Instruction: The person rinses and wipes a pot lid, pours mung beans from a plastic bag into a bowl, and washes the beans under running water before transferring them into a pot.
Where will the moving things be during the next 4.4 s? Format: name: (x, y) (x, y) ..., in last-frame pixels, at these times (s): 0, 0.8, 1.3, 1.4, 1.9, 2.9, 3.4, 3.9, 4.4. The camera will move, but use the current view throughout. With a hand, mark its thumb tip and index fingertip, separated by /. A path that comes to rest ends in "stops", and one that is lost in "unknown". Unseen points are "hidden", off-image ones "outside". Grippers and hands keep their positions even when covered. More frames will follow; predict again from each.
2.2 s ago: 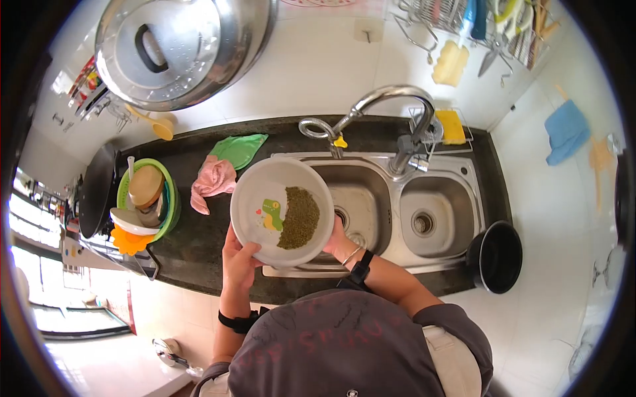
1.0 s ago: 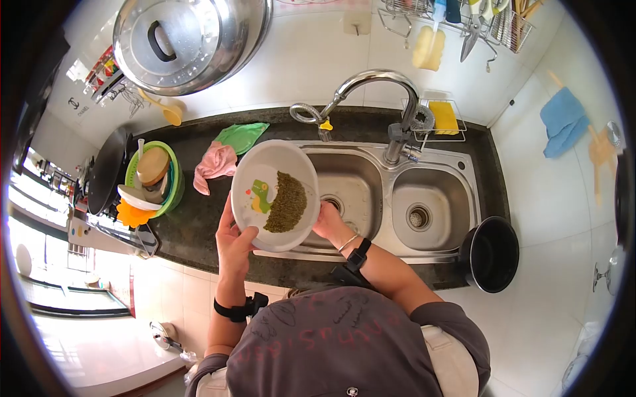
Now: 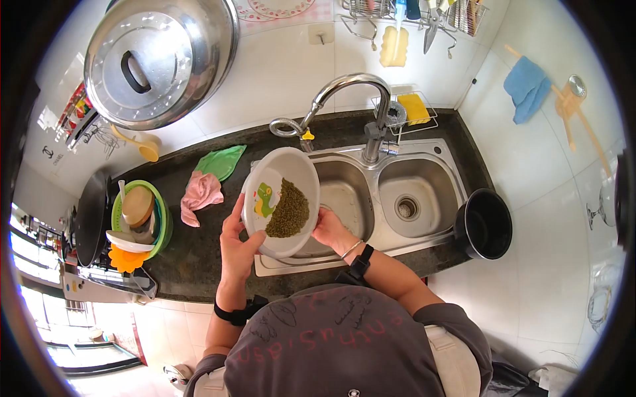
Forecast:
white plastic bowl with dinosaur print: (281, 202) (298, 200) (328, 198) (335, 198) (357, 198) (360, 198) (355, 208) (418, 190) (505, 200)
mung beans: (289, 210) (304, 206) (332, 205) (339, 206) (363, 209) (383, 217) (373, 225) (431, 213) (491, 224)
left hand: (261, 235)/(243, 197) (280, 237)/(267, 194) (307, 238)/(302, 192) (312, 238)/(310, 192) (333, 233)/(333, 187) (321, 217)/(316, 191) (317, 231)/(308, 196) (381, 205)/(374, 168) (484, 202)/(483, 167)
right hand: (315, 208)/(306, 206) (325, 210)/(313, 206) (346, 211)/(336, 205) (352, 212)/(343, 206) (371, 216)/(362, 208) (454, 199)/(454, 206) (469, 219)/(471, 224) (494, 210)/(493, 210) (496, 201)/(498, 198)

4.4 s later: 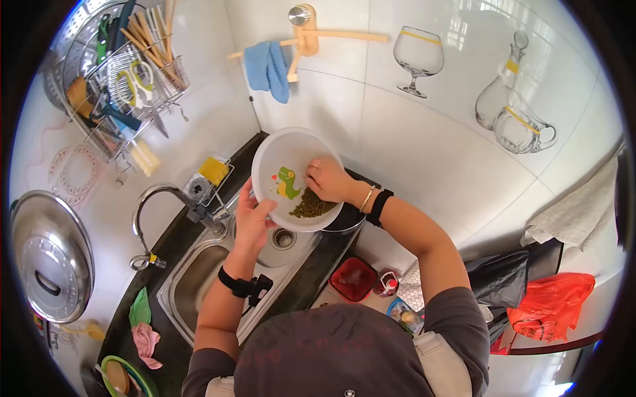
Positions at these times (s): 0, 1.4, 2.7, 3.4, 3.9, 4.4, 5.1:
white plastic bowl with dinosaur print: (297, 180) (308, 170) (310, 170) (295, 167) (287, 171) (254, 181) (205, 288)
left hand: (273, 202)/(257, 177) (290, 193)/(273, 164) (291, 197)/(274, 165) (278, 195)/(259, 165) (270, 200)/(248, 174) (244, 214)/(220, 190) (191, 316)/(191, 310)
right hand: (307, 181)/(310, 177) (315, 181)/(314, 175) (323, 186)/(319, 182) (342, 203)/(344, 204) (333, 195)/(327, 195) (320, 209)/(317, 207) (211, 210)/(218, 209)

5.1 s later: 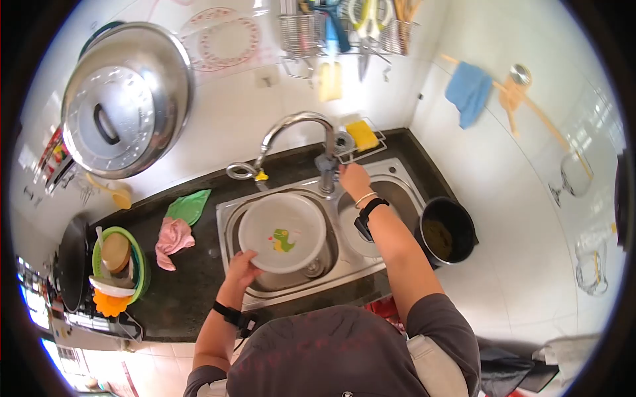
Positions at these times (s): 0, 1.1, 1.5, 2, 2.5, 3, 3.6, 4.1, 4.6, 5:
white plastic bowl with dinosaur print: (282, 232) (277, 236) (284, 231) (275, 229) (280, 232) (287, 257) (205, 290) stops
black inner pot: (446, 231) (446, 231) (446, 231) (446, 231) (446, 231) (442, 229) (284, 274) (284, 304) (305, 309) (308, 312)
pink cloth: (173, 240) (173, 240) (173, 240) (173, 240) (173, 240) (173, 240) (173, 240) (178, 234) (147, 208) (300, 249)
mung beans: (437, 237) (437, 237) (437, 237) (437, 237) (437, 237) (435, 236) (282, 280) (280, 310) (302, 313) (308, 318)
left hand: (254, 251)/(255, 244) (249, 250)/(244, 244) (261, 234)/(257, 229) (249, 251)/(248, 247) (255, 258)/(256, 256) (254, 282)/(256, 278) (170, 302)/(164, 295) (174, 243)/(176, 236) (126, 177)/(130, 173) (316, 219)/(319, 201)
right hand: (342, 169)/(347, 173) (353, 191)/(355, 204) (352, 197)/(356, 207) (351, 182)/(352, 170) (435, 245)/(443, 237) (457, 251)/(456, 254) (325, 293)/(323, 294) (320, 323)/(316, 321) (340, 326)/(334, 326) (359, 311)/(375, 302)

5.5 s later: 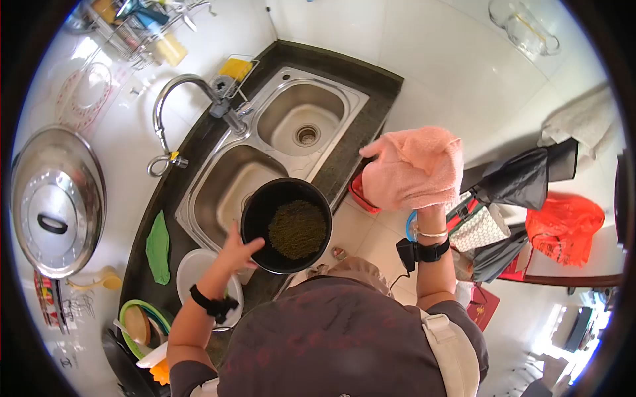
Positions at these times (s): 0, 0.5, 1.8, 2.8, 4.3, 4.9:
white plastic bowl with dinosaur print: (204, 283) (204, 283) (204, 283) (182, 281) (135, 362) (136, 354)
black inner pot: (286, 225) (274, 175) (245, 195) (218, 376) (202, 315) (202, 315)
pink cloth: (415, 169) (342, 162) (339, 207) (204, 245) (124, 339) (150, 275)
mung beans: (296, 229) hidden hidden (220, 374) (207, 321) (207, 321)
left hand: (257, 239)/(246, 214) (258, 219)/(270, 213) (229, 245)/(226, 221) outside/(220, 395) (195, 349)/(196, 340) (171, 341)/(172, 340)
right hand: (443, 151)/(428, 137) (321, 181)/(324, 140) (308, 190)/(301, 175) (184, 244)/(180, 235) (143, 347)/(139, 347) (134, 266)/(130, 256)

